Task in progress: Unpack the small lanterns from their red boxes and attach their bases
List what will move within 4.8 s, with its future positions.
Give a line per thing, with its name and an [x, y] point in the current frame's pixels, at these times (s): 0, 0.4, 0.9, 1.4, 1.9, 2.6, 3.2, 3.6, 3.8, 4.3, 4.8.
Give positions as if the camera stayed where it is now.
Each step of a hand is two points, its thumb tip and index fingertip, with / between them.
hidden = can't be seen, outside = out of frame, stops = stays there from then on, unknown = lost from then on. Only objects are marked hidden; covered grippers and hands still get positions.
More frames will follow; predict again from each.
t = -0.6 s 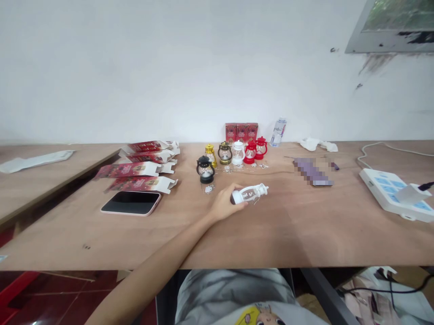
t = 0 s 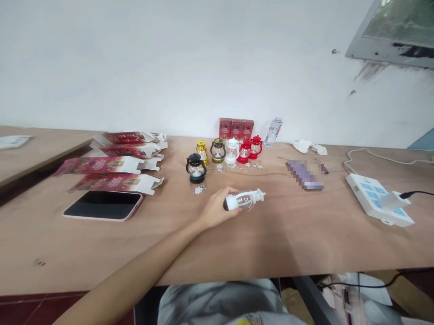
small white lantern: [243, 200] [243, 199] [235, 183] [235, 184] [231, 184] [237, 187] [238, 188] [238, 188] [238, 189] [224, 179] [201, 176]
left hand: [240, 210]/[238, 194] [240, 211]/[237, 195] [235, 191]/[226, 188] [235, 193]/[226, 185] [229, 184]/[222, 181] [235, 191]/[227, 184] [236, 192]/[227, 186] [234, 190]/[229, 187] [235, 191]/[228, 187] [222, 182]/[211, 175] [213, 178]/[198, 164]

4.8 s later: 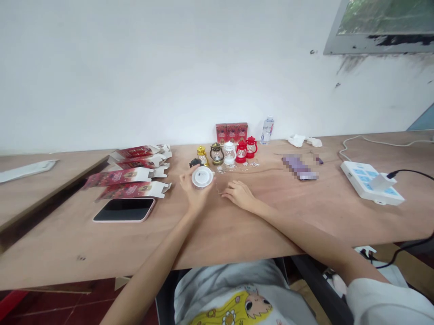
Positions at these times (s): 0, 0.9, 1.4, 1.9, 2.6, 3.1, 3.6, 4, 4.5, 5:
small white lantern: [202, 177] [211, 182] [211, 184] [212, 187] [211, 183] [214, 185] stops
left hand: [213, 178]/[199, 168] [215, 185]/[217, 173] [214, 185]/[216, 174] [221, 187]/[221, 178] [216, 184]/[213, 174] [220, 186]/[218, 175] [221, 188]/[223, 180] [220, 187]/[224, 180] [223, 188]/[223, 180] [224, 188]/[221, 178]
right hand: [222, 196]/[224, 194] [232, 185]/[231, 187] [227, 185]/[223, 185] [225, 190]/[223, 193] [228, 186]/[227, 188] [227, 186]/[226, 188] [225, 189]/[225, 192] [224, 189]/[225, 192] [225, 189]/[225, 192] [225, 189]/[226, 188]

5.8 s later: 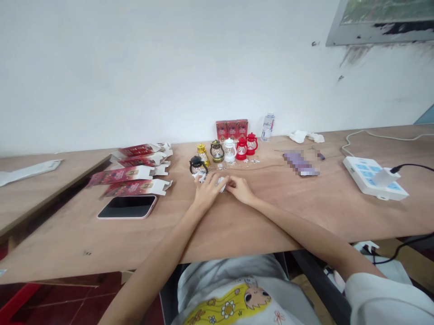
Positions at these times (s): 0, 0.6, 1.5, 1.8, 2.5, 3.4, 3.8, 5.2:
small white lantern: [212, 181] [208, 173] [217, 163] [218, 162] [220, 167] stops
red lantern box: [222, 130] [222, 130] [222, 130] [222, 130] [222, 130] [220, 131] [218, 130] [219, 180]
left hand: [219, 183]/[229, 178] [218, 178]/[227, 173] [229, 170]/[227, 173] [230, 166]/[238, 166] [238, 204]/[243, 193] [247, 210]/[249, 193] [247, 210]/[249, 194] [207, 177]/[201, 169]
right hand: [227, 187]/[225, 187] [229, 192]/[229, 190] [226, 187]/[226, 188] [225, 190]/[226, 190] [229, 149]/[223, 148] [221, 136]/[217, 127] [219, 132]/[219, 119] [242, 180]/[245, 189]

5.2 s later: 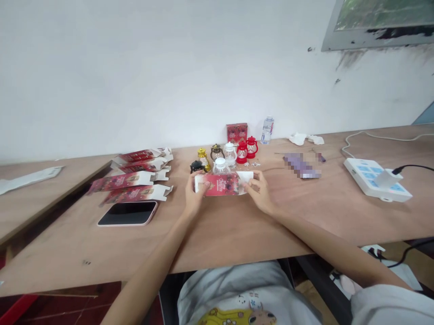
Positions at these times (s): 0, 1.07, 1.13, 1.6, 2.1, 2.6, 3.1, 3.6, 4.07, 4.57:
red lantern box: [221, 184] [201, 182] [201, 184] [186, 210] [197, 230] [205, 231] [205, 233] [205, 234] [206, 230] [212, 217]
small gold lantern: hidden [261, 171] [258, 172] [241, 173] stops
left hand: [209, 182]/[203, 173] [179, 174]/[190, 174] [178, 175]/[191, 174] [188, 171]/[193, 165] [205, 195]/[206, 199] [221, 209]/[221, 214] [220, 209]/[222, 214] [219, 211]/[222, 215] [217, 202]/[222, 210] [209, 203]/[224, 193]
right hand: [243, 184]/[247, 193] [274, 160]/[271, 163] [270, 158]/[268, 162] [245, 157]/[243, 157] [223, 206]/[220, 201] [229, 220]/[224, 206] [232, 208]/[229, 202] [230, 221]/[227, 210] [231, 211]/[230, 209] [234, 199]/[238, 193]

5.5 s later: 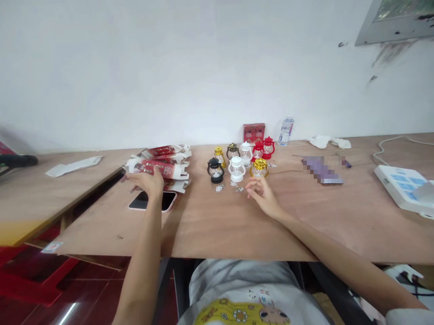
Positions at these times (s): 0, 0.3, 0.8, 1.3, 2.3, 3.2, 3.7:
red lantern box: [157, 169] [157, 176] [151, 189] [155, 177] stops
small gold lantern: [259, 170] [259, 170] [258, 170] [260, 171] [257, 175] [260, 185] [258, 187]
left hand: [156, 167]/[130, 170] [158, 168]/[127, 167] [172, 171]/[155, 165] [174, 178]/[162, 167] [256, 191]/[254, 185] [257, 202]/[247, 201] [252, 202]/[244, 207]
right hand: [248, 189]/[251, 182] [259, 180]/[267, 167] [252, 180]/[266, 161] [255, 178]/[263, 167] [249, 188]/[260, 176] [254, 183]/[253, 176] [254, 184]/[248, 180]

